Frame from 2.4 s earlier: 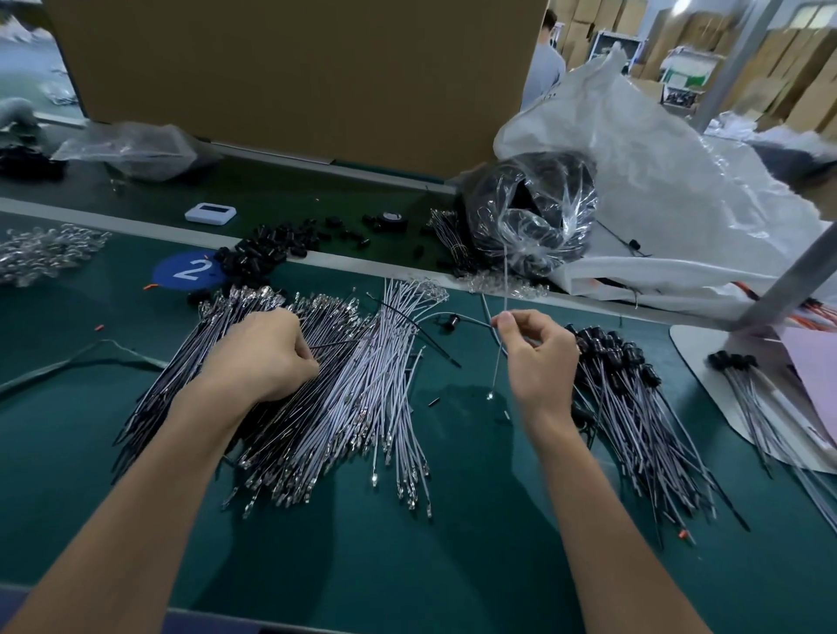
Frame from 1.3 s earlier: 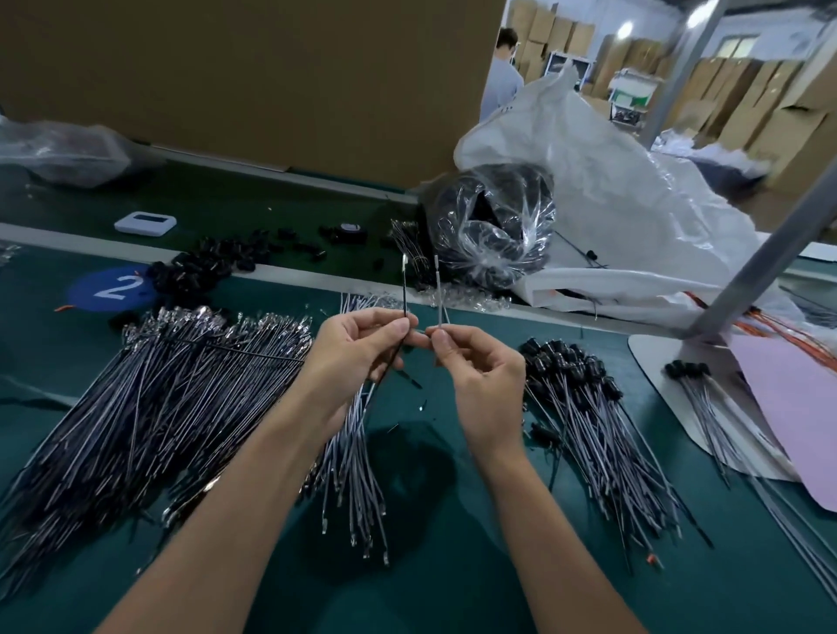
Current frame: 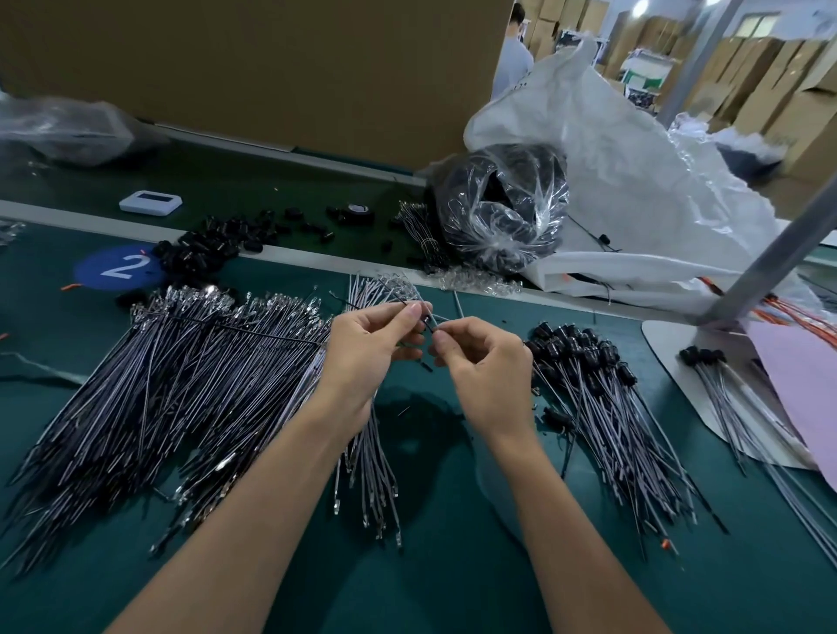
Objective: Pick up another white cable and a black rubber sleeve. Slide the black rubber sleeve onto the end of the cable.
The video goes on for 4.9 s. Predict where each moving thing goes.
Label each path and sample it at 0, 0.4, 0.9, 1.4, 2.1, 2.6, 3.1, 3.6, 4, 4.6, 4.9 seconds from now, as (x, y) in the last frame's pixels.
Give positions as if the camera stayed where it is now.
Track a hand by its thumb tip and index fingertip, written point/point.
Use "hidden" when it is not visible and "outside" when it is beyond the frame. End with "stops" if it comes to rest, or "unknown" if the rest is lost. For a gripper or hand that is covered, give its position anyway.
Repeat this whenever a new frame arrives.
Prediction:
white cable with metal terminal: (434, 327) (432, 328) (449, 341) (444, 339) (453, 335) (469, 321) (477, 321) (470, 323) (467, 322) (466, 323) (459, 324)
black cable with metal terminal: (429, 324) (428, 326) (446, 343) (441, 340) (450, 336) (467, 323) (475, 323) (469, 324) (465, 325) (464, 326) (457, 327)
black rubber sleeve: hidden hidden hidden hidden (364, 264) (401, 282) (402, 292) (377, 282) (401, 293) (407, 300) (418, 310)
left hand: (417, 309)/(430, 307) (422, 308)/(431, 303) (243, 262)/(233, 251) (222, 278)/(195, 259) (356, 262)/(356, 265) (397, 294)/(411, 275) (395, 303)/(416, 280) (374, 285)/(376, 272) (400, 295)/(409, 280) (410, 302)/(414, 290) (422, 313)/(425, 301)
right hand: (438, 333)/(431, 331) (441, 334)/(434, 331) (450, 343)/(443, 338) (446, 342)/(441, 338) (454, 336)/(448, 335) (473, 324)/(469, 323) (487, 322)/(480, 317) (478, 323)/(472, 321) (475, 323)/(468, 322) (475, 323)/(467, 324) (466, 325)/(460, 327)

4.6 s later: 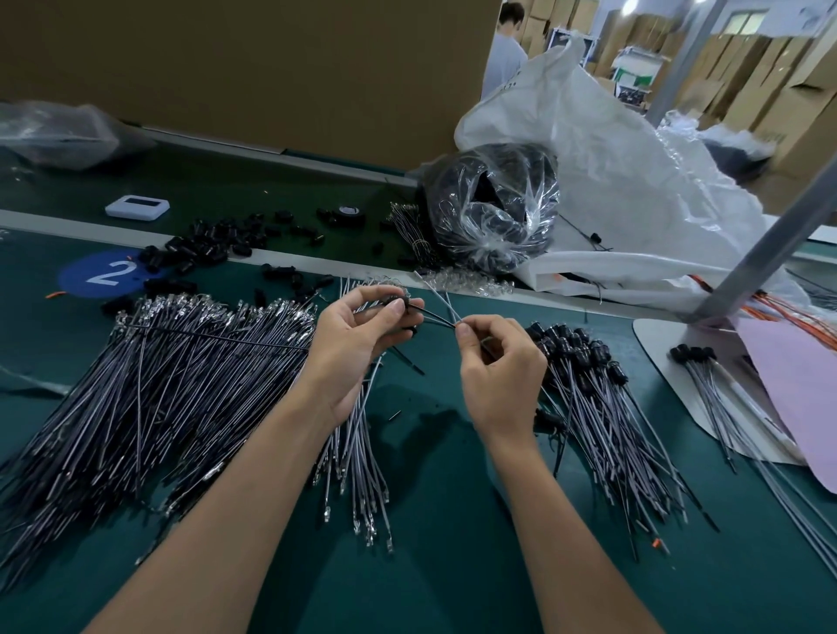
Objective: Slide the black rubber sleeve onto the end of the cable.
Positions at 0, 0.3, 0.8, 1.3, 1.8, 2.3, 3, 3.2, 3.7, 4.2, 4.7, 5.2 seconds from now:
white cable with metal terminal: (456, 325) (450, 327) (448, 329) (452, 327) (451, 329) (455, 322) (452, 326) (447, 327) (442, 330) (447, 328) (438, 338) (434, 328)
black cable with metal terminal: (454, 328) (447, 330) (446, 330) (450, 332) (450, 331) (453, 329) (449, 331) (444, 332) (437, 335) (434, 336) (433, 340) (427, 339)
black rubber sleeve: (396, 303) (408, 313) (427, 320) (396, 300) (385, 294) (396, 300) (402, 305) (406, 307) (425, 324) (431, 332) (429, 336) (421, 330)
left hand: (400, 305)/(403, 294) (412, 316)/(414, 304) (420, 328)/(427, 306) (387, 303)/(394, 291) (376, 296)/(382, 287) (388, 302)/(392, 293) (395, 306)/(400, 295) (400, 309)/(404, 298) (422, 324)/(425, 312) (429, 332)/(431, 321) (425, 324)/(432, 325) (422, 311)/(426, 314)
right hand: (465, 326)/(457, 326) (456, 328)/(450, 329) (451, 326)/(446, 332) (459, 330)/(454, 325) (459, 334)/(454, 328) (462, 326)/(456, 326) (458, 327)/(453, 331) (453, 328)/(449, 333) (446, 330)/(441, 342) (428, 339)/(447, 316) (425, 346)/(431, 325) (430, 339)/(438, 321)

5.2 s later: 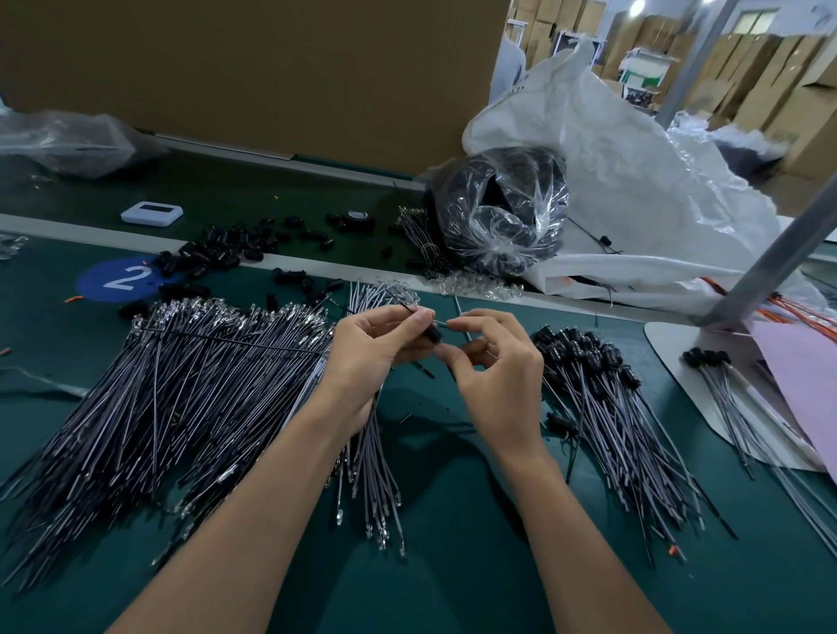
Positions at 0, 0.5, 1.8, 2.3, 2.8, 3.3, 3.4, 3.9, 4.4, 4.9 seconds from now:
white cable with metal terminal: (445, 332) (441, 341) (434, 402) (427, 388) (443, 387) (441, 381) (441, 381) (448, 382) stops
black cable with metal terminal: (438, 342) (437, 345) (425, 405) (424, 395) (438, 387) (438, 389) (437, 389) (446, 389) stops
black rubber sleeve: (432, 333) (433, 339) hidden (442, 313) (434, 318) (425, 332) stops
left hand: (432, 315)/(437, 318) (428, 314)/(433, 314) (458, 338)/(461, 323) (439, 327)/(438, 304) (443, 326)/(437, 301) (421, 303)/(422, 294) (419, 303)/(418, 295) (405, 304)/(406, 295) (417, 308)/(416, 294) (421, 312)/(426, 306)
right hand: (440, 343)/(448, 325) (430, 347)/(438, 340) (465, 316)/(452, 323) (436, 334)/(438, 329) (428, 344)/(425, 344) (421, 353)/(424, 349) (421, 354)/(424, 349) (432, 345)/(428, 341) stops

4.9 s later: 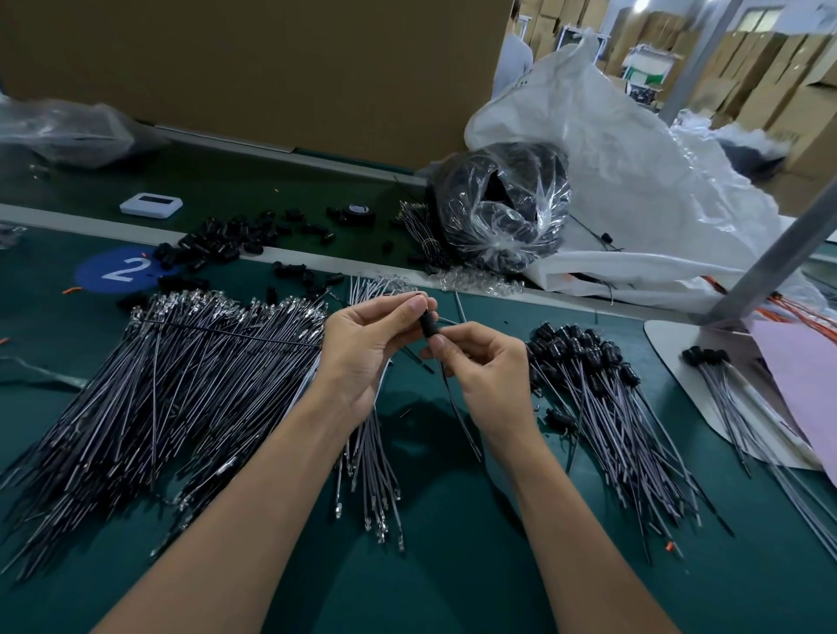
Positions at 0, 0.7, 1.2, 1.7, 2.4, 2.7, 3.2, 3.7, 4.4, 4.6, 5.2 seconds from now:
white cable with metal terminal: (447, 383) (448, 386) (449, 387) (449, 384) (455, 373) (442, 362) (433, 389) (414, 396) (419, 411) (417, 414) (407, 419)
black cable with metal terminal: (449, 390) (451, 395) (451, 396) hidden hidden hidden (430, 391) (407, 401) (423, 418) stops
black rubber sleeve: (429, 324) (423, 325) (426, 325) (425, 327) (434, 308) (428, 298) (416, 296) (436, 333) (443, 333) (450, 339) (465, 344)
left hand: (422, 307)/(427, 301) (419, 304)/(418, 303) (423, 306)/(425, 302) (418, 313)/(423, 313) (451, 329)/(450, 307) (445, 316)/(436, 292) (429, 313)/(430, 303) (444, 352)/(437, 335) (452, 350)/(448, 338) (458, 362)/(455, 344) (463, 363)/(464, 345)
right hand: (433, 341)/(429, 339) (429, 341)/(425, 341) (430, 340)/(424, 339) (426, 339)/(423, 338) (442, 333)/(433, 337) (432, 339)/(431, 351) (420, 345)/(414, 356) (453, 284)/(439, 275) (456, 276)/(449, 274) (469, 325)/(462, 314) (479, 320)/(479, 330)

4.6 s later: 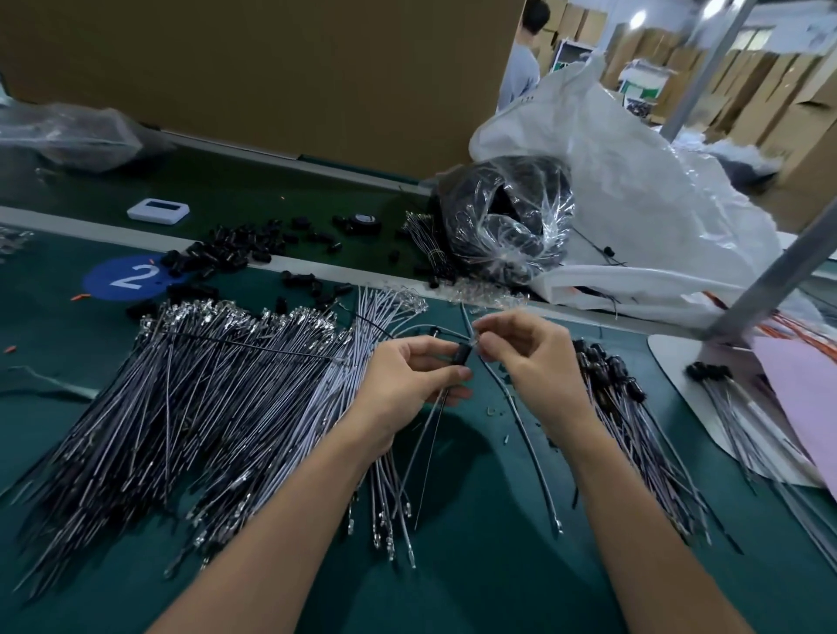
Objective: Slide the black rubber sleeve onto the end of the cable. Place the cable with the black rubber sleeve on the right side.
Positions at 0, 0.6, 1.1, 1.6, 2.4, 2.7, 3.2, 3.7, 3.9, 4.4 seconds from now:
white cable with metal terminal: (426, 427) (417, 433) (411, 438) (405, 443) (409, 444) (417, 430) (418, 438) (659, 426) (602, 443) (602, 443)
black cable with metal terminal: (434, 434) (432, 436) (426, 439) (425, 442) (425, 444) (427, 437) (427, 442) (664, 430) hidden hidden
black rubber sleeve: (462, 353) (476, 359) (477, 365) (480, 368) (478, 366) (476, 351) (479, 352) (634, 340) hidden hidden
left hand: (469, 376)/(466, 358) (475, 378)/(475, 359) (480, 381)/(480, 357) (472, 380)/(478, 354) (472, 373)/(481, 354) (468, 359)/(478, 343) (470, 358)/(481, 354) (463, 328)/(480, 342) (401, 296)/(438, 322) (264, 285)/(342, 301)
right hand: (480, 339)/(474, 328) (491, 335)/(490, 345) (487, 347)/(488, 355) (485, 354)/(489, 361) (484, 356)/(479, 362) (498, 341)/(477, 334) (473, 356)/(480, 350) (639, 334)/(620, 325) (596, 340)/(596, 321) (355, 408)/(397, 437)

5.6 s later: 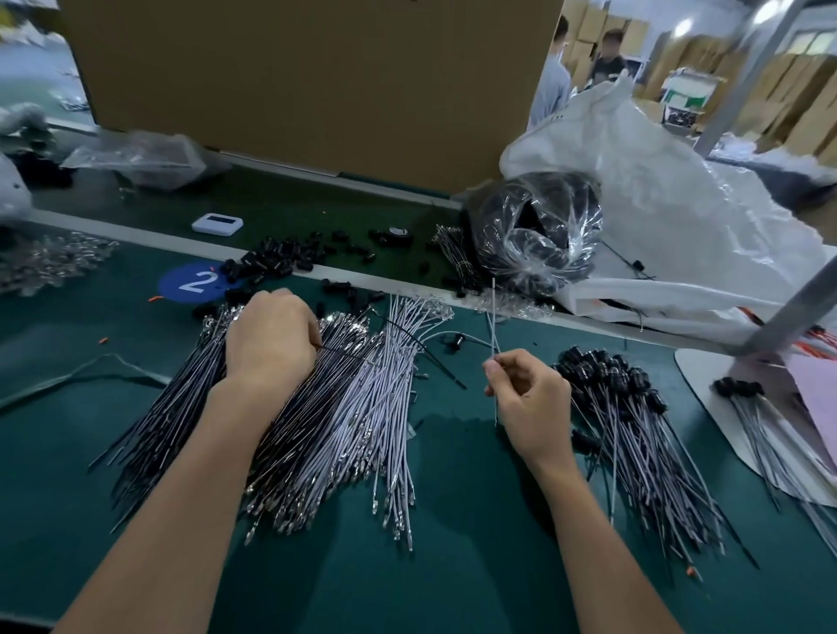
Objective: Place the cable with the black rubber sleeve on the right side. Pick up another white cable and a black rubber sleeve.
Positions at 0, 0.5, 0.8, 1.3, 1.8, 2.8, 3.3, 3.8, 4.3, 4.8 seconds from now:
white cable with metal terminal: (494, 353) (482, 367) (477, 368) (461, 376) (475, 370) (501, 350) stops
black cable with metal terminal: hidden (465, 337) (469, 362) (457, 376) (471, 370) (497, 350) (498, 351) (497, 354) (497, 356) (492, 365)
left hand: (307, 337)/(320, 338) (465, 356)/(480, 357) (459, 339)/(473, 299) (450, 332)/(447, 326) (457, 324)/(449, 312) (435, 321)/(444, 306) (444, 320)/(451, 304) (433, 325)/(438, 302) (435, 328)/(441, 301) (433, 330)/(439, 310)
right hand: (489, 360)/(484, 371) (472, 368)/(470, 379) (466, 370)/(465, 381) (455, 386)/(458, 389) (466, 368)/(468, 371) (494, 356)/(497, 355) (497, 354)/(500, 353) (495, 357)/(499, 352) (498, 359)/(502, 354) (494, 363)/(495, 358)

